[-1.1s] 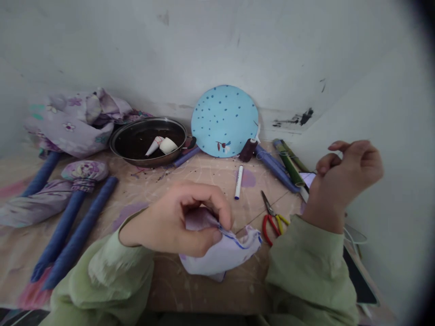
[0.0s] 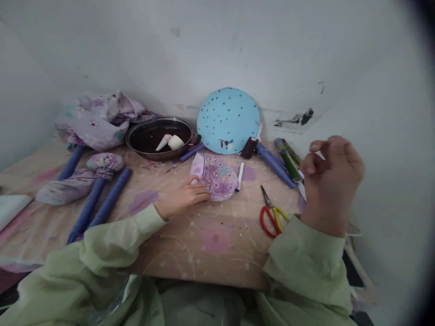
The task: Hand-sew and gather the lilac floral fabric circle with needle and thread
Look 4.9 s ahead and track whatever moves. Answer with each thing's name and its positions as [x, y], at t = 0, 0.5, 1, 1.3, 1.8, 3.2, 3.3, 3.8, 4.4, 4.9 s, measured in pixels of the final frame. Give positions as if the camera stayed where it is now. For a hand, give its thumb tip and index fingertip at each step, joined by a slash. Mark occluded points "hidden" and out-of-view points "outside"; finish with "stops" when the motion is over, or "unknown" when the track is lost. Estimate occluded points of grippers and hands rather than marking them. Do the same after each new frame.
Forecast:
lilac floral fabric circle: [215, 176] [213, 181] [213, 183] [212, 183] [210, 179] [210, 181] stops
sewing needle with thread: [313, 152] [246, 172] [271, 158] [237, 167] [212, 196] [204, 215] [205, 219] [212, 218] [212, 206] [209, 209]
left hand: [208, 201]/[212, 203] [208, 211]/[213, 214] [211, 211]/[211, 212] [209, 205]/[209, 206] [204, 196]/[205, 197] [202, 194]/[202, 194] [200, 193]/[200, 193] [197, 193]/[197, 194] [206, 220]/[204, 223] [210, 205]/[209, 208]
right hand: [334, 139]/[329, 150] [258, 160]/[255, 169] [287, 145]/[284, 153] [248, 162]/[247, 167] [216, 200]/[210, 200] [211, 216]/[202, 220] [211, 219]/[203, 222] [214, 220]/[211, 219] [214, 207]/[213, 205] [211, 211]/[210, 210]

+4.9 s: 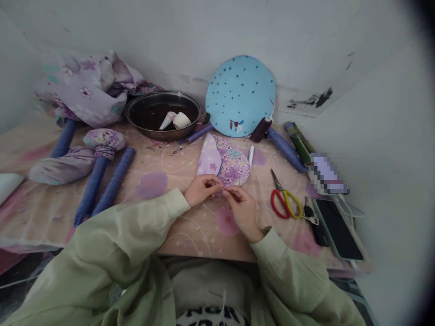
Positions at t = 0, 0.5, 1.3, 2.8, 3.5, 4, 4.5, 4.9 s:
sewing needle with thread: [223, 190] [223, 208] [228, 185] [227, 206] [226, 210] [232, 219] [238, 230] [246, 239]
left hand: [226, 186]/[222, 189] [217, 178]/[215, 180] [222, 188]/[223, 188] [218, 196]/[219, 197] stops
right hand: [225, 192]/[223, 192] [226, 214]/[220, 210] [227, 186]/[226, 188] [228, 207]/[226, 209] [229, 210]/[227, 214] [234, 219]/[231, 222] [240, 229]/[238, 234] [248, 238]/[246, 243]

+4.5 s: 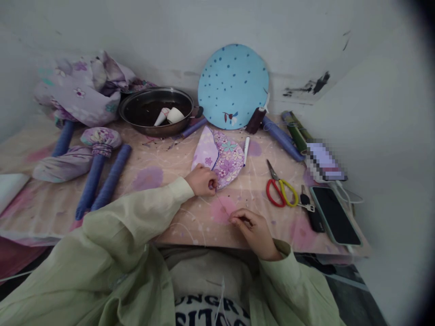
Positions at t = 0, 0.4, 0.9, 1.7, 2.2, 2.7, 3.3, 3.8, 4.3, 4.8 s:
sewing needle with thread: [231, 218] [238, 226] [248, 232] [261, 237] [274, 239] [281, 239] [286, 240] [293, 242] [297, 248] [299, 249]
right hand: [233, 218]/[231, 223] [240, 226]/[239, 231] [249, 232]/[248, 237] [263, 240]/[262, 243] [277, 241]/[276, 244] [282, 240]/[282, 244] [289, 241]/[289, 245] [295, 245]/[296, 248] [301, 252]/[301, 255] [302, 253]/[303, 256]

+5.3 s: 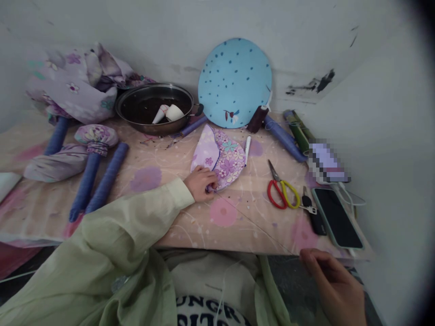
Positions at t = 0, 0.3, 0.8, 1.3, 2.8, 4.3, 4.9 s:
sewing needle with thread: [300, 253] [299, 252] [294, 253] [296, 251] [295, 251] [302, 264] [306, 264]
right hand: [304, 257]/[304, 259] [302, 256]/[301, 258] [297, 259]/[296, 262] [301, 257]/[299, 261] [300, 257]/[300, 259] [308, 272]/[308, 277] [311, 272]/[313, 279]

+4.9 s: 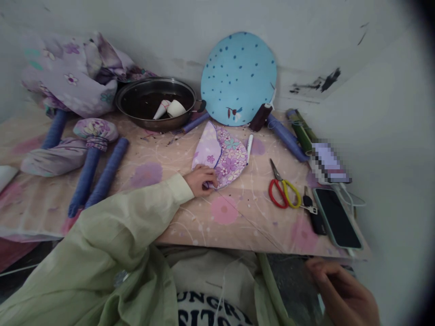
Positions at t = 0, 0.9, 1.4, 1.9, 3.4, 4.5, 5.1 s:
sewing needle with thread: [307, 263] [309, 267] [314, 269] [314, 264] [210, 189] [222, 208] [223, 207]
left hand: [211, 189]/[215, 188] [213, 191]/[216, 191] [215, 185]/[218, 184] [217, 190]/[222, 193] [209, 185]/[201, 190] [201, 172]/[200, 173] [200, 171]/[201, 169]
right hand: [312, 271]/[313, 278] [324, 278]/[325, 286] [345, 286]/[341, 292] [359, 284]/[349, 292] [209, 196]/[208, 196] [223, 211]/[219, 213] [225, 209]/[222, 213]

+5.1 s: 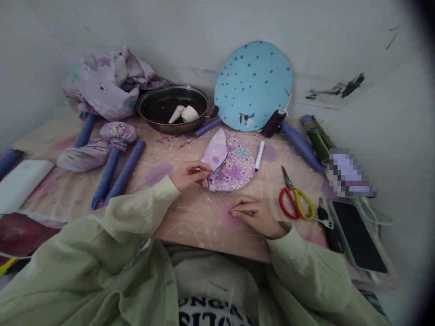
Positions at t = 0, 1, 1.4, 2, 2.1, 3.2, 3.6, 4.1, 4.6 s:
sewing needle with thread: [231, 212] [231, 212] [232, 213] [232, 212] [233, 210] [229, 204] [227, 195] [225, 171] [227, 169]
left hand: [211, 175]/[211, 173] [209, 182]/[218, 183] [214, 182]/[219, 184] [210, 183]/[216, 184] [212, 189]/[216, 190] [210, 190]/[214, 191] [210, 189]/[214, 192] [209, 189]/[213, 192] [211, 193]/[212, 193]
right hand: [233, 214]/[230, 217] [232, 214]/[230, 219] [233, 215]/[230, 220] [234, 214]/[231, 218] [235, 213]/[232, 217] [231, 205]/[227, 208] [229, 196]/[226, 201] [225, 172]/[226, 179] [228, 168]/[227, 175]

